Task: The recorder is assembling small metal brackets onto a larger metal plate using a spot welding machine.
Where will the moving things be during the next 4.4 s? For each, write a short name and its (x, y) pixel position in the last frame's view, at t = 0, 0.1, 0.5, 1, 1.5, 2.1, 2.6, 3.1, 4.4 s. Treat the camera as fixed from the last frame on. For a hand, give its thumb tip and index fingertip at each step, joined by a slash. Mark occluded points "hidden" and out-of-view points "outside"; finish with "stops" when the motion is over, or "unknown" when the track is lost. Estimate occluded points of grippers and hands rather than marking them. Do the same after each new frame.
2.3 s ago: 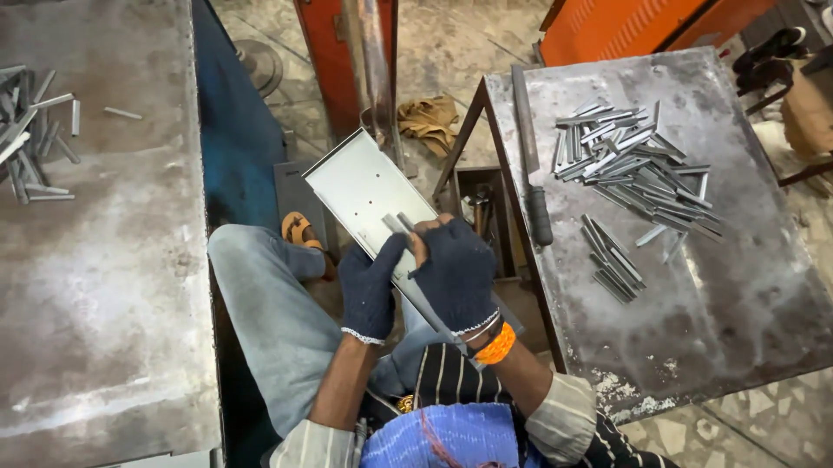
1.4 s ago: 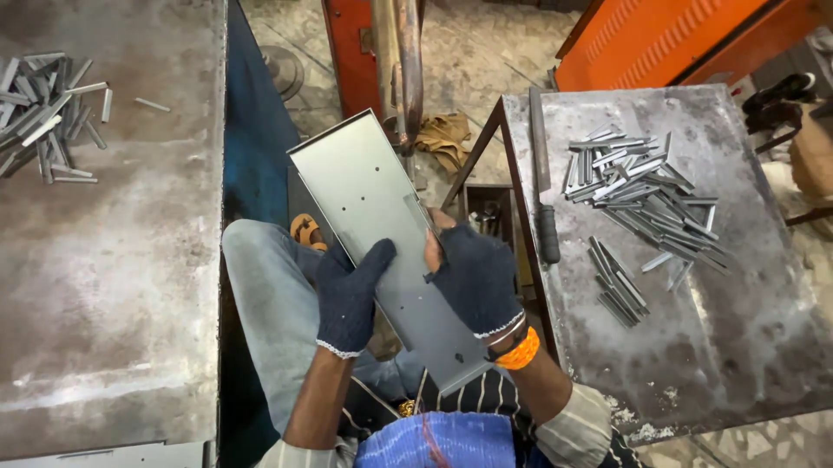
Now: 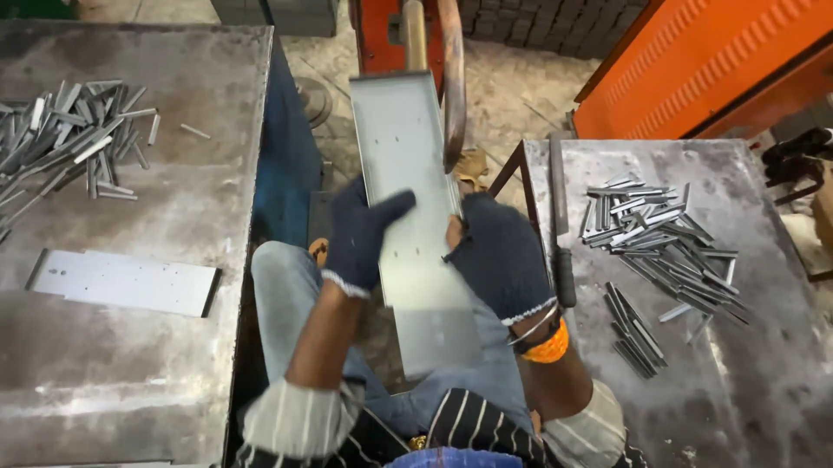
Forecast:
flanged metal plate with holes: (414, 221) (406, 204) (409, 198) (405, 235) (157, 420) outside stops
flanged metal plate with holes: (124, 282) (124, 282) (124, 282) (124, 282) (124, 282) (124, 282) (214, 291) (205, 259) (536, 284)
small flat metal strip: hidden hidden hidden hidden (227, 403) (189, 376) (266, 304) (358, 272) hidden
left hand: (408, 199)/(404, 179) (402, 178)/(401, 160) (402, 176)/(402, 159) (397, 223)/(396, 200) (161, 405)/(147, 399) (199, 339)/(158, 328) (244, 288)/(222, 255) (213, 234)/(201, 241) (524, 263)/(523, 257)
right hand: (455, 221)/(471, 227) (453, 219)/(465, 220) (452, 231)/(459, 222) (447, 253)/(464, 261) (248, 402)/(261, 387) (201, 377)/(197, 370) (273, 308)/(272, 302) (371, 280)/(366, 271) (629, 285)/(642, 292)

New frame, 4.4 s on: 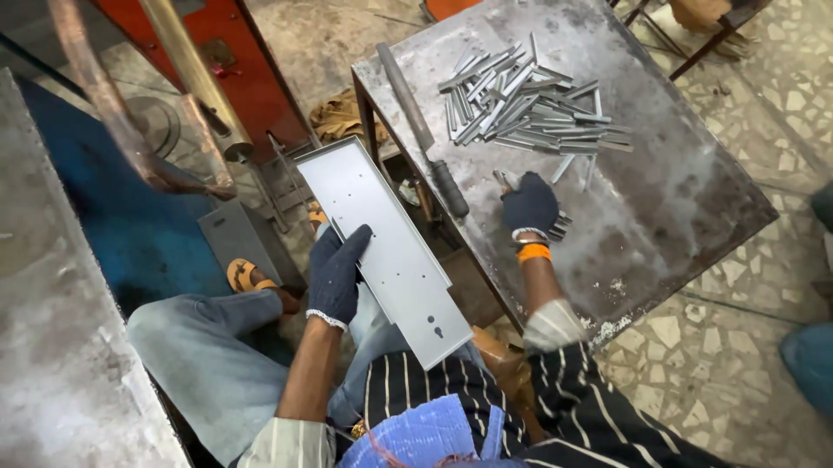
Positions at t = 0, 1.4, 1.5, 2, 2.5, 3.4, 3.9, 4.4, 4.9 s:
flanged metal plate with holes: (383, 250) (325, 300) (326, 301) (209, 329) (140, 311) (116, 270) (90, 253) (92, 282) (107, 315)
small narrow metal bracket: (502, 182) (372, 251) (370, 252) (262, 260) (210, 227) (209, 213) hidden hidden hidden
left hand: (364, 233)/(368, 225) (338, 282)/(338, 264) (337, 284)/(338, 269) (248, 304)/(231, 285) (176, 267)/(165, 244) (149, 219)/(143, 196) (153, 237)/(120, 191) (156, 261)/(128, 213) (170, 289)/(144, 241)
right hand: (506, 190)/(519, 191) (378, 267)/(383, 237) (380, 277)/(371, 235) (284, 287)/(257, 250) (218, 254)/(237, 251) (226, 242)/(248, 240) (223, 245)/(232, 243) (232, 264)/(241, 261) (246, 296)/(255, 293)

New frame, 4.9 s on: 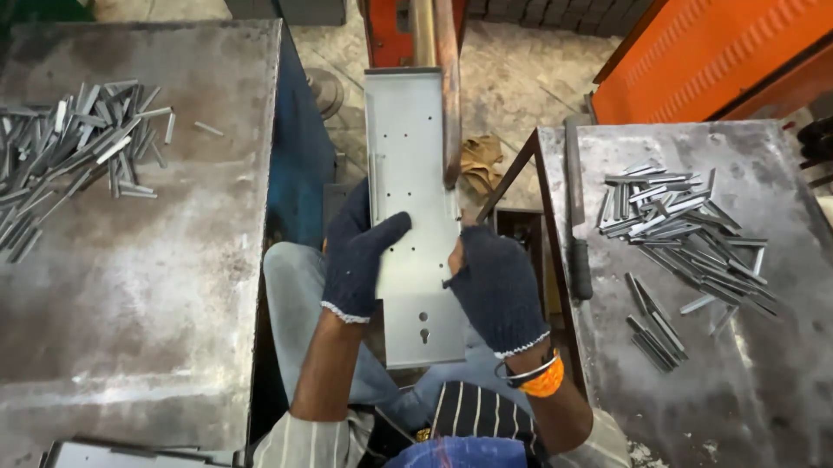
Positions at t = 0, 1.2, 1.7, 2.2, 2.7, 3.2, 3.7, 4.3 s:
flanged metal plate with holes: (415, 218) outside outside hidden hidden hidden hidden hidden
long flat file with black handle: (577, 208) (577, 208) (577, 208) (580, 184) (561, 207) (484, 180) (463, 188) (467, 242)
small flat metal strip: hidden (235, 406) (341, 305) (387, 279) (440, 250) (503, 216) (488, 228) (481, 267)
left hand: (407, 221)/(398, 175) outside (215, 326)/(197, 320) (487, 263)/(481, 247) (449, 226)/(446, 216) (435, 97)/(438, 86) (453, 101)/(468, 96) (452, 124)/(472, 128)
right hand: (456, 255)/(466, 255) (246, 411)/(258, 401) (354, 318)/(352, 307) (563, 258)/(578, 258) (552, 239)/(565, 234) (492, 264)/(502, 216) (476, 271)/(493, 219) (465, 293)/(466, 284)

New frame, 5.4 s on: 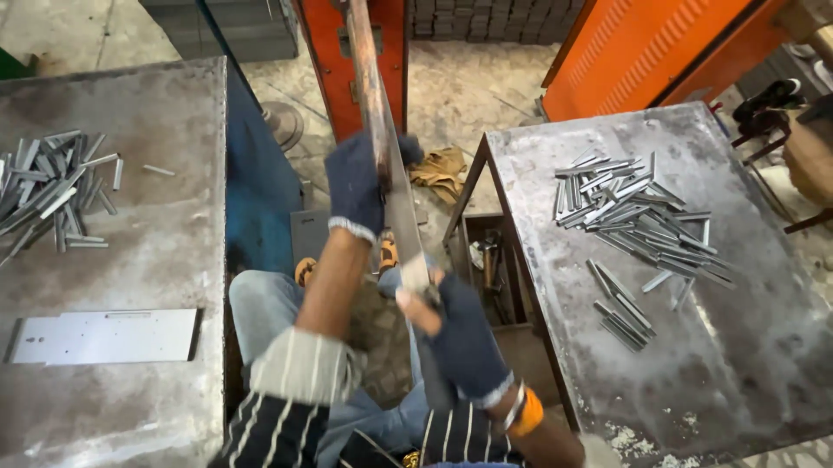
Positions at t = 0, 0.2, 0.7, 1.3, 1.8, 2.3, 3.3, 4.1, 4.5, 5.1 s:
flanged metal plate with holes: (104, 337) (104, 337) (104, 337) (104, 337) (104, 337) (104, 337) (104, 337) (104, 337) (162, 340) (196, 354)
long flat file with black handle: (409, 241) (406, 215) (413, 189) (387, 193) (396, 187) (508, 323) (537, 211) stops
small flat metal strip: (415, 272) (415, 247) (431, 227) (453, 249) (476, 197) (541, 343) hidden (240, 341) (244, 334) (262, 329)
left hand: (377, 125)/(397, 129) (378, 112)/(396, 115) (368, 94)/(390, 95) (317, 133)/(325, 118) (309, 172)/(313, 163) (428, 261)/(436, 267) (376, 250)/(383, 248) (155, 354)/(158, 364) (207, 327)/(182, 324) (215, 337)/(166, 327)
right hand: (403, 293)/(401, 286) (403, 272)/(405, 272) (419, 257)/(436, 247) (471, 261)/(451, 228) (488, 199)/(478, 191) (529, 357)/(529, 334) (491, 242)/(500, 241) (229, 351)/(241, 341) (234, 342)/(248, 332) (253, 337)/(266, 327)

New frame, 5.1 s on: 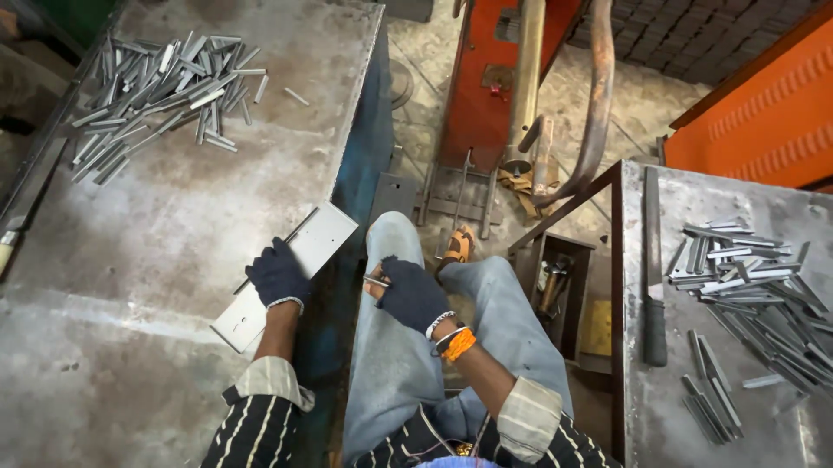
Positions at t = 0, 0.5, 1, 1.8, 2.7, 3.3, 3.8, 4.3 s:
flanged metal plate with holes: (285, 276) (284, 198) (455, 256) (575, 301) (568, 297) (581, 308) (593, 315) (577, 304)
small flat metal strip: (375, 281) (446, 263) hidden hidden (610, 309) hidden hidden hidden
small narrow metal bracket: hidden hidden hidden (713, 331) (602, 288) (626, 297) (676, 321) (667, 301)
left hand: (309, 268)/(273, 243) (299, 193)/(288, 195) (451, 230)/(457, 228) (610, 284)/(604, 273) (590, 290)/(591, 283) (604, 301)/(600, 291) (617, 308)/(608, 293) (608, 296)/(597, 276)
right hand: (367, 286)/(377, 280) (432, 267)/(442, 262) (577, 301)/(577, 309) (717, 339)/(727, 346) (603, 312)/(618, 308) (632, 312)/(635, 302) (668, 326)/(680, 310) (660, 315)/(671, 286)

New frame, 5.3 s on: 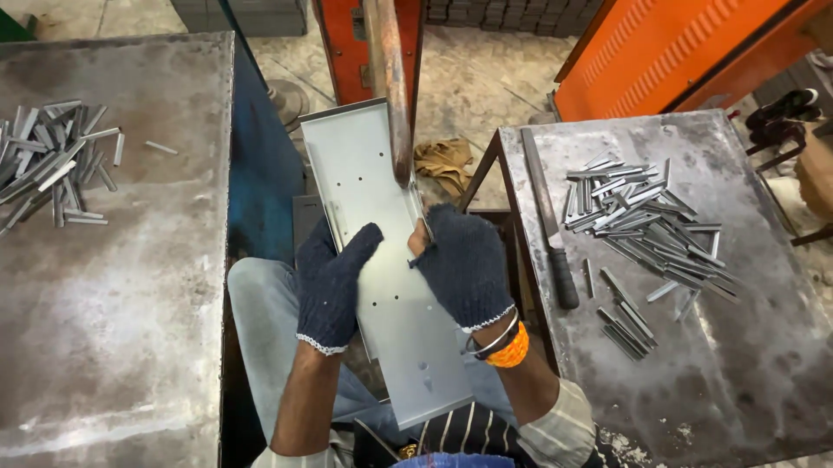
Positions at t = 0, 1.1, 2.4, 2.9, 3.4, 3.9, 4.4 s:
flanged metal plate with holes: (388, 260) (383, 257) (369, 231) (376, 247) (266, 321) outside outside
small flat metal strip: hidden hidden hidden hidden hidden (195, 412) (214, 386)
left hand: (374, 234)/(369, 216) (382, 272)/(373, 237) (356, 235)/(350, 205) (360, 252)/(357, 223) (261, 328)/(247, 302) outside (155, 435)/(117, 439)
right hand: (414, 233)/(430, 237) (414, 224)/(433, 235) (412, 242)/(421, 242) (417, 262)/(425, 265) (287, 294)/(308, 290) (198, 414)/(214, 408) (218, 388)/(228, 384)

